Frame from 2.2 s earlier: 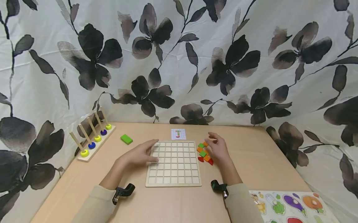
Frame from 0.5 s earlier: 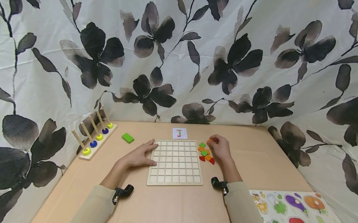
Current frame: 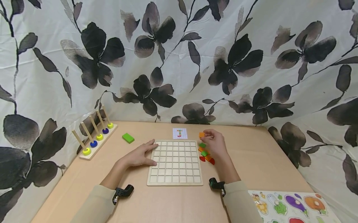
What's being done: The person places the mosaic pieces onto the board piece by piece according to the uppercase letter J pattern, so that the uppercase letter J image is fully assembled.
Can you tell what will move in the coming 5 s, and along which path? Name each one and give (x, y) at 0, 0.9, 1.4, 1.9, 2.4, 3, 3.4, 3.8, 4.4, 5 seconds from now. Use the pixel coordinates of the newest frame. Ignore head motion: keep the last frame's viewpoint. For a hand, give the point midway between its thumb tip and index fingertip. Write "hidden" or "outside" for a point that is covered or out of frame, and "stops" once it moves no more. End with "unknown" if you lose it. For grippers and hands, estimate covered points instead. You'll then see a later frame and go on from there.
orange square mosaic tile: (202, 135) (179, 136) (171, 141) (170, 145) (170, 147) stops
right hand: (202, 135) (179, 137) (170, 141) (169, 146) (169, 148) (169, 149) (170, 146) (177, 135) (192, 135) (201, 145)

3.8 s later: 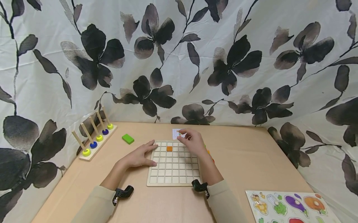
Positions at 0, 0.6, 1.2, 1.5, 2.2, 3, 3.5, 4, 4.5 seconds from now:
green square mosaic tile: (204, 154) (204, 154) (204, 154) (204, 154) (204, 154) (203, 153) (201, 147) (195, 142) (189, 141)
right hand: (177, 136) (192, 136) (201, 146) (203, 151) (203, 154) (202, 154) (201, 146) (195, 142) (189, 141)

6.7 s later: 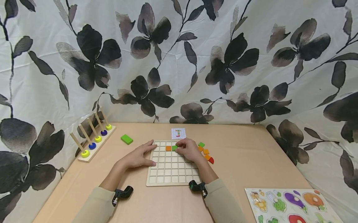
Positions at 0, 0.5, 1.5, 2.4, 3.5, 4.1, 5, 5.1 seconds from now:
right hand: (174, 149) (174, 148) (176, 141) (192, 138) (198, 148) stops

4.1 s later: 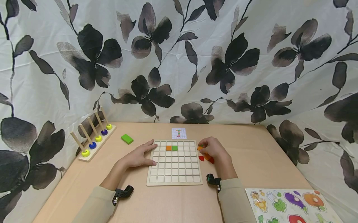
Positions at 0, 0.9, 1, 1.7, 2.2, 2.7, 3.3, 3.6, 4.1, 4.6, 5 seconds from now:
orange square mosaic tile: (200, 148) (200, 148) (200, 148) (200, 148) (196, 144) (191, 143) (183, 145) (182, 146) stops
right hand: (198, 149) (198, 149) (198, 149) (199, 146) (194, 142) (190, 143) (183, 145) (180, 146) stops

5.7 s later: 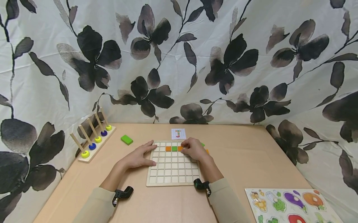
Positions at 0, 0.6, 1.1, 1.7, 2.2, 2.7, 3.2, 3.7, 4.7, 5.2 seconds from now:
orange square mosaic tile: (205, 153) (205, 153) (205, 153) (205, 153) (205, 151) (205, 151) (205, 151) (204, 151) (195, 144) (189, 142)
right hand: (180, 149) (186, 142) (193, 141) (201, 148) (203, 152) (203, 152) (203, 153) (203, 152) (194, 144) (188, 143)

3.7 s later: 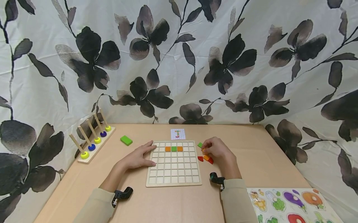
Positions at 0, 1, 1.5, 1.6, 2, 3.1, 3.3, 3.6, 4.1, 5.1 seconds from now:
orange square mosaic tile: (204, 151) (194, 144) (188, 142) (187, 142) (181, 145) (173, 154) stops
right hand: (202, 152) (193, 144) (187, 143) (186, 143) (180, 146) (172, 155) (172, 156) (172, 157) (173, 156) (175, 148)

